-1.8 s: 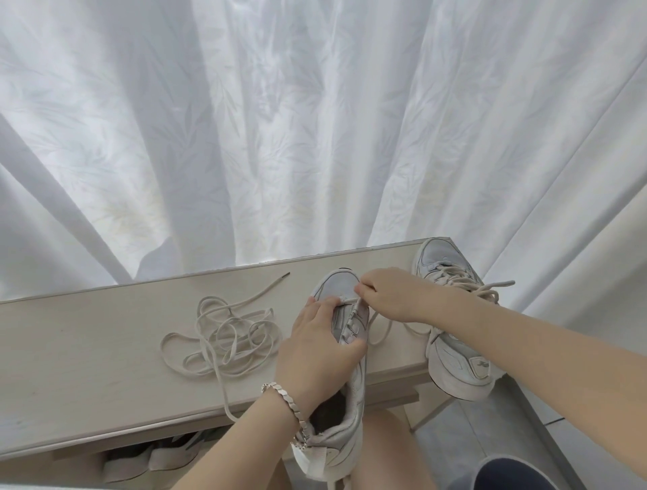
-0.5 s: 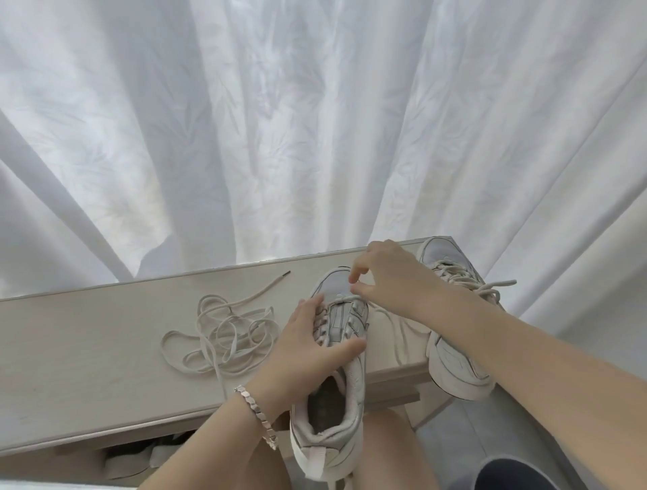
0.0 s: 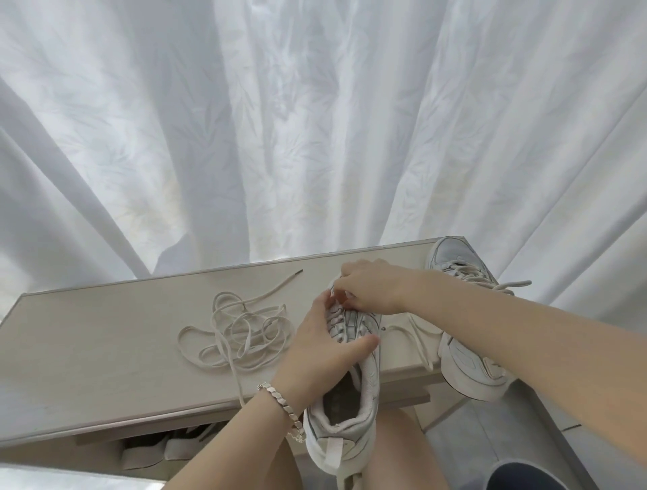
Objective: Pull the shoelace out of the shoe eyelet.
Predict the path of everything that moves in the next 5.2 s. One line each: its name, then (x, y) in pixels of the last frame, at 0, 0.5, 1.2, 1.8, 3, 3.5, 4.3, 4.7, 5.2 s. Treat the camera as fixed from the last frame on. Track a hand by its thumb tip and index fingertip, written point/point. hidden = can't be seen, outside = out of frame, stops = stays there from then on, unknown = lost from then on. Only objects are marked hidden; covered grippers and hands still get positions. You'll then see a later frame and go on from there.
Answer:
off-white shoelace: (346, 301) (371, 269) (433, 271) (359, 310) (409, 233) (368, 309) (380, 284) (407, 265) (372, 309)
left hand: (377, 337)/(342, 288) (370, 333)/(343, 286) (367, 325)/(346, 288) (371, 326)/(348, 287) (367, 324)/(346, 287) (372, 326)/(345, 287) stops
right hand: (337, 298)/(336, 296) (364, 253)/(375, 263) (439, 178)/(476, 193) (348, 297)/(345, 292) (413, 200)/(410, 217) (342, 295)/(351, 293) (381, 257)/(373, 261) (417, 233)/(413, 235) (344, 295)/(353, 296)

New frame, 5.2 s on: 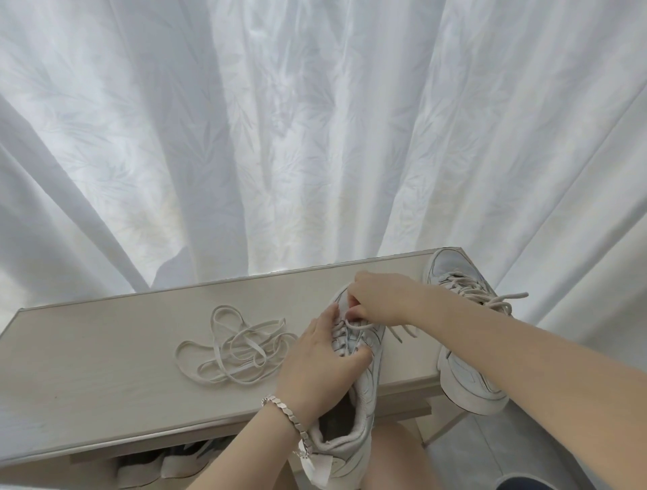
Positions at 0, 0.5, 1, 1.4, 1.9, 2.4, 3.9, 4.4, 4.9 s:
off-white shoelace: (370, 323) (385, 302) (358, 318) (355, 315) (359, 314) (366, 310) (372, 280) (386, 307) (370, 298)
left hand: (373, 341)/(342, 297) (369, 328)/(345, 297) (352, 333)/(344, 314) (332, 325)/(333, 335) (336, 315)/(328, 338) (334, 318)/(325, 350) (344, 319)/(347, 313) (351, 321)/(354, 317) (351, 323)/(355, 318)
right hand: (342, 308)/(351, 309) (384, 261)/(386, 263) (339, 302)/(337, 304) (345, 290)/(349, 288) (352, 296)/(375, 297) (375, 281)/(389, 282) (360, 252)/(354, 258) (362, 304)/(384, 302) (361, 289)/(378, 303)

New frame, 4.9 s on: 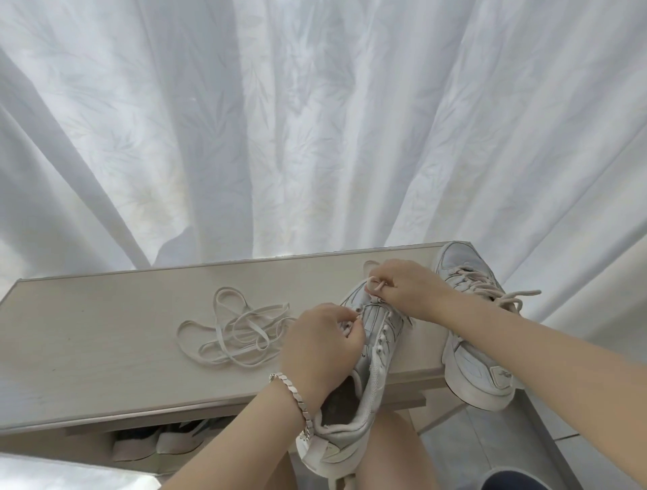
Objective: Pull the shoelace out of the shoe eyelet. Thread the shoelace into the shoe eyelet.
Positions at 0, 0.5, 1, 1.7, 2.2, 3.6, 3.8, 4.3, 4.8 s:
white sneaker: (356, 374) (355, 373) (361, 370) (320, 338) (319, 343) (377, 314) stops
off-white shoelace: (378, 287) (373, 286) (375, 271) (390, 307) (373, 294) (545, 286) (540, 265) (604, 331) outside
left hand: (359, 311)/(362, 306) (359, 307)/(362, 303) (354, 305)/(353, 320) (382, 329)/(351, 313) (386, 352)/(360, 343) (498, 231)/(435, 202) (574, 327)/(545, 330) (607, 345)/(633, 353) (538, 353)/(543, 342)
right hand: (370, 277)/(387, 293) (370, 271)/(374, 286) (370, 260)/(376, 282) (363, 303)/(398, 304) (365, 275)/(382, 294) (507, 233)/(498, 234) (522, 205)/(524, 207) (558, 348)/(546, 310) outside

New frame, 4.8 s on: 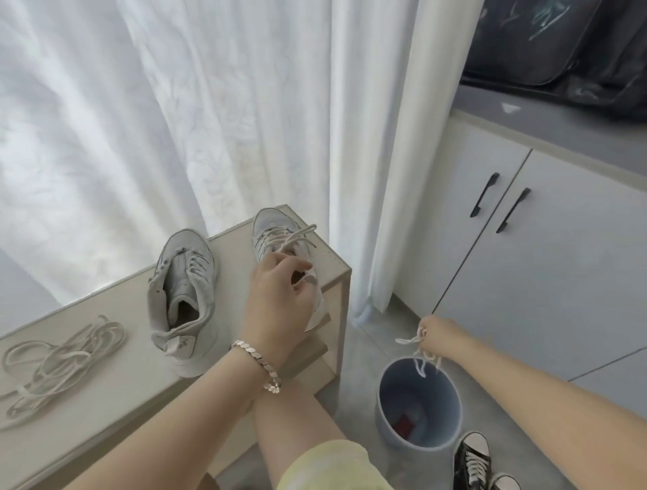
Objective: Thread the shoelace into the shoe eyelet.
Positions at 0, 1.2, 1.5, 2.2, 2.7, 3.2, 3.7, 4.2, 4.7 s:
white sneaker: (185, 301) (179, 296) (268, 260) (262, 251) stops
white sneaker: (283, 258) (284, 259) (306, 208) (182, 312) (176, 322) (179, 323) (173, 324) (179, 321) (186, 322)
off-white shoelace: (285, 240) (285, 240) (320, 184) (189, 281) (180, 292) (163, 299) (185, 284) (175, 285) (197, 291)
left hand: (309, 273)/(313, 263) (170, 291)/(180, 305) (271, 257)/(270, 265) (158, 315)/(148, 291) (129, 301)/(138, 312) (116, 298)/(129, 304) (169, 307)/(174, 285) (179, 299)/(182, 307) (179, 295)/(182, 303)
right hand: (422, 345)/(421, 345) (303, 247)/(315, 250) (325, 199)/(344, 210) (198, 294)/(205, 297) (215, 262)/(214, 278) (176, 323)/(170, 306) (171, 285)/(169, 287) (148, 242)/(142, 236) (202, 274)/(197, 265)

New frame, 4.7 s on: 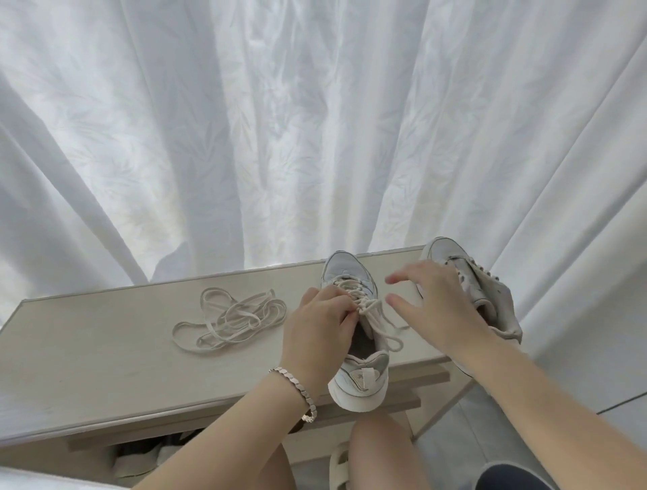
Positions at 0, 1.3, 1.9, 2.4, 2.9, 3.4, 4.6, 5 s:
off-white shoelace: (366, 305) (353, 298) (372, 311) (370, 305) (353, 307) (359, 300) (378, 292) (368, 297)
left hand: (357, 305)/(356, 312) (352, 299)/(356, 308) (372, 272)/(360, 284) (379, 283)/(347, 313) (267, 302)/(250, 326) (391, 322)/(358, 279) (394, 341)/(363, 293) (394, 342)/(365, 295)
right hand: (385, 294)/(381, 282) (352, 310)/(360, 321) (364, 310)/(394, 333) (365, 307)/(383, 327) (403, 327)/(436, 342) (360, 304)/(368, 311) (406, 240)/(414, 261) (395, 276)/(385, 268)

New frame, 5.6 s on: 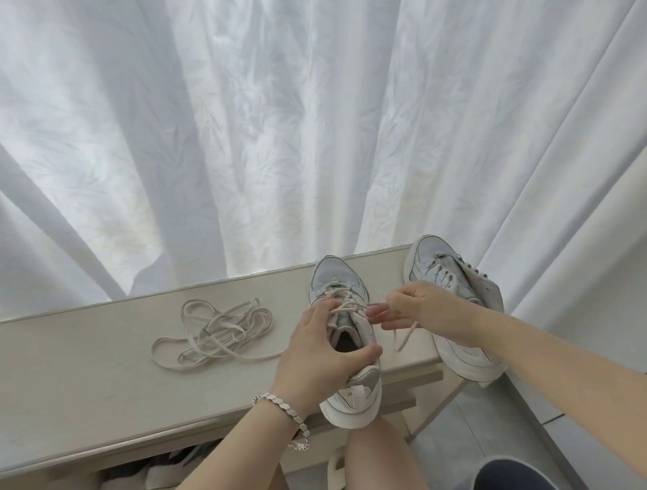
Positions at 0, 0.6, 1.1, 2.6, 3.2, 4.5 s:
off-white shoelace: (356, 308) (329, 316) (340, 307) (360, 283) (326, 308) (332, 302)
left hand: (383, 348)/(348, 297) (336, 324)/(332, 314) (340, 323)/(322, 363) (335, 312)/(329, 304) (336, 315)/(333, 304) (333, 310)/(328, 304)
right hand: (378, 298)/(380, 323) (322, 305)/(318, 303) (339, 273)/(336, 290) (408, 198)/(416, 211) (316, 303)/(321, 303) (325, 295)/(339, 306)

